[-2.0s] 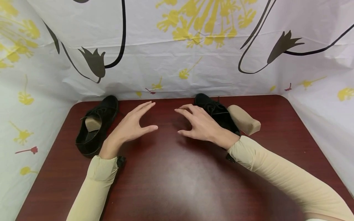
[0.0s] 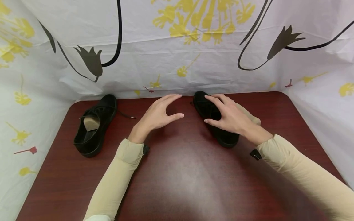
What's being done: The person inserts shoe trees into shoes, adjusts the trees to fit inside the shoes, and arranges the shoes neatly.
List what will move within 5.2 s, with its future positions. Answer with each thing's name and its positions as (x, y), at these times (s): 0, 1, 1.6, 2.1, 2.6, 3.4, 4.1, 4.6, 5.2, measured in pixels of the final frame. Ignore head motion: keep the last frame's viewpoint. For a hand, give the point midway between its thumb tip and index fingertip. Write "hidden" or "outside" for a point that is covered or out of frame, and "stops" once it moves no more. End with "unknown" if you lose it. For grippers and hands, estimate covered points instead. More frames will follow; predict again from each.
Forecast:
black lace-up shoe: (212, 115) (212, 115) (212, 115) (212, 115) (212, 115) (212, 115) (220, 119) stops
left hand: (186, 105) (198, 107) (202, 109) (208, 110) (212, 111) (214, 108) (217, 109) stops
right hand: (209, 109) (226, 105) (239, 108) (245, 110) (247, 114) (250, 120) (251, 122) (251, 121) (256, 119)

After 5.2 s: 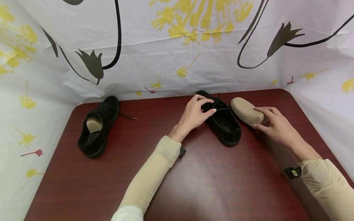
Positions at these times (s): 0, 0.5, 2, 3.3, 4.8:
beige shoe tree: (247, 112) (250, 111) (253, 113) (249, 121) (238, 126)
right hand: (257, 117) (260, 115) (264, 115) (260, 126) (252, 128)

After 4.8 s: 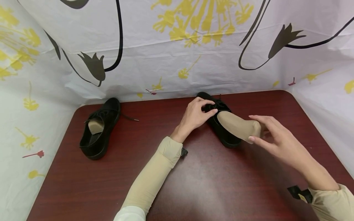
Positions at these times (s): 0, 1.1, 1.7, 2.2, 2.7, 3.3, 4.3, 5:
beige shoe tree: (240, 127) (235, 125) (234, 124) (234, 124) (232, 123) (229, 122) (227, 121) (225, 120)
right hand: (254, 129) (245, 127) (243, 125) (242, 124) (240, 122) (235, 122) (232, 119) (232, 118)

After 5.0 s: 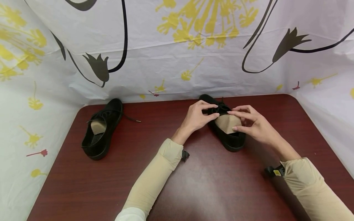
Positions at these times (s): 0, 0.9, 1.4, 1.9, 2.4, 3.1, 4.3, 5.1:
right hand: (235, 121) (231, 120) (229, 118) (229, 117) (228, 116) (226, 114) (229, 110) (229, 110)

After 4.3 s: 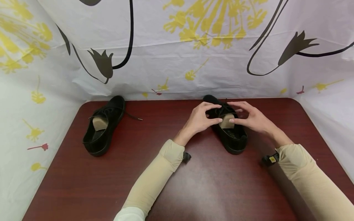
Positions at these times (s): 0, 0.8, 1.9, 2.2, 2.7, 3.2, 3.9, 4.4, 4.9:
black lace-up shoe: (226, 125) (226, 124) (221, 123) (218, 123) (210, 123) (203, 123) (185, 124) (174, 125) (163, 126)
beige shoe tree: (227, 121) (227, 121) (222, 120) (219, 119) (211, 120) (203, 120) (186, 121) (174, 122) (162, 123)
left hand: (225, 113) (223, 112) (219, 109) (216, 108) (208, 108) (200, 108) (182, 110) (169, 110) (158, 111)
right hand: (233, 111) (232, 111) (229, 111) (225, 110) (219, 109) (211, 110) (192, 112) (180, 113) (168, 113)

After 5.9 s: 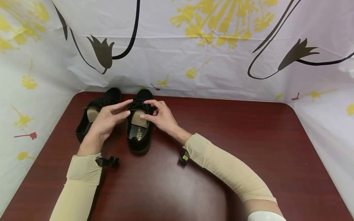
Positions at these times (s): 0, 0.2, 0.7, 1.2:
black lace-up shoe: (140, 121) (137, 120) (128, 121) (123, 123)
beige shoe tree: (139, 118) (136, 119) (127, 120) (122, 121)
left hand: (135, 106) (132, 105) (122, 104) (115, 100)
right hand: (146, 109) (142, 109) (132, 110) (127, 112)

